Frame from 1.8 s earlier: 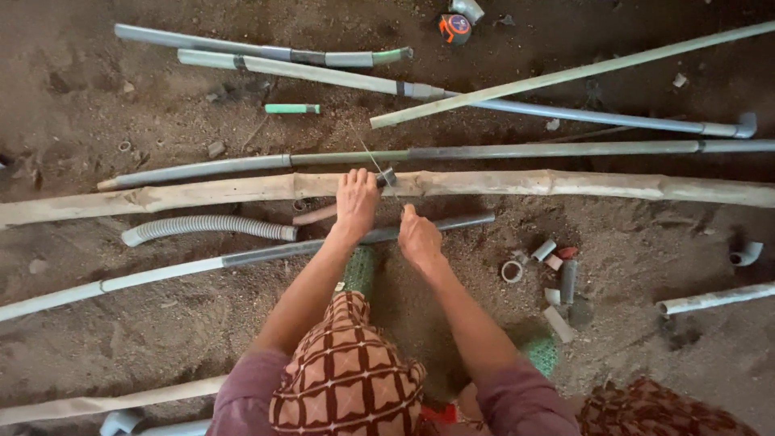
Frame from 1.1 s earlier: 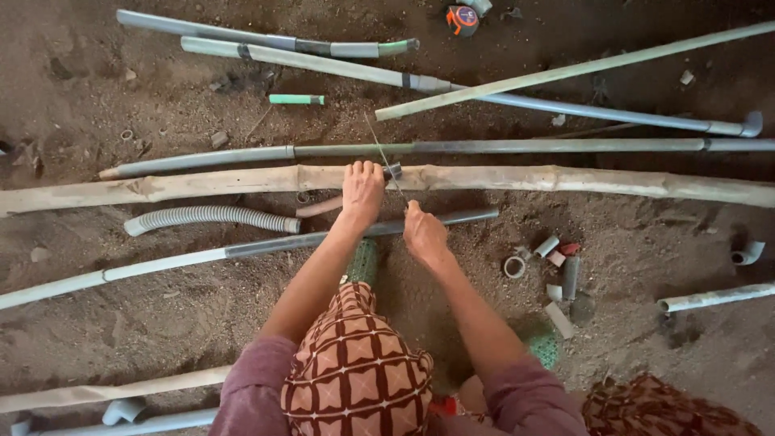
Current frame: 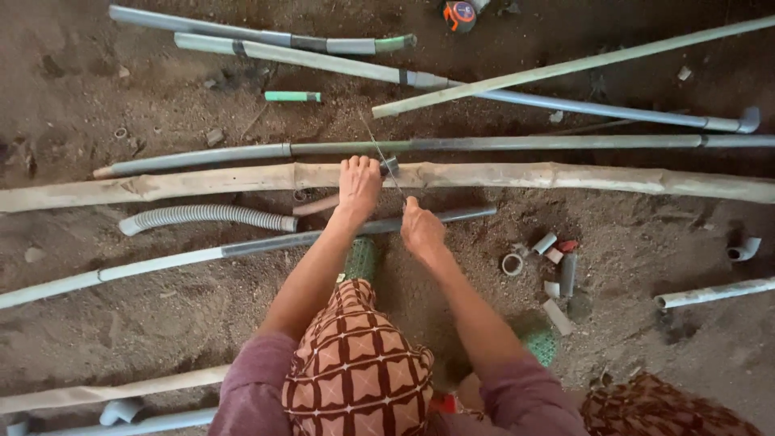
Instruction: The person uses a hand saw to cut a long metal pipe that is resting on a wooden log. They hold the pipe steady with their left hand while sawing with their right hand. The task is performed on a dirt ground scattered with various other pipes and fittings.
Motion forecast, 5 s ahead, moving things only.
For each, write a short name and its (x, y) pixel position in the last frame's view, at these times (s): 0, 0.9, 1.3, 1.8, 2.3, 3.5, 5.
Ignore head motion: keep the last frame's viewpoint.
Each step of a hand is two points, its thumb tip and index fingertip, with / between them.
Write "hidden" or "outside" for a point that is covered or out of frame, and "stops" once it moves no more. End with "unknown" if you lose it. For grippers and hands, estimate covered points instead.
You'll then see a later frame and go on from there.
right hand: (408, 210)/(413, 203) (410, 218)/(413, 221) (412, 220)/(413, 219) (407, 211)/(410, 208) (409, 217)/(412, 210) (409, 215)/(411, 218) (409, 213)/(411, 212)

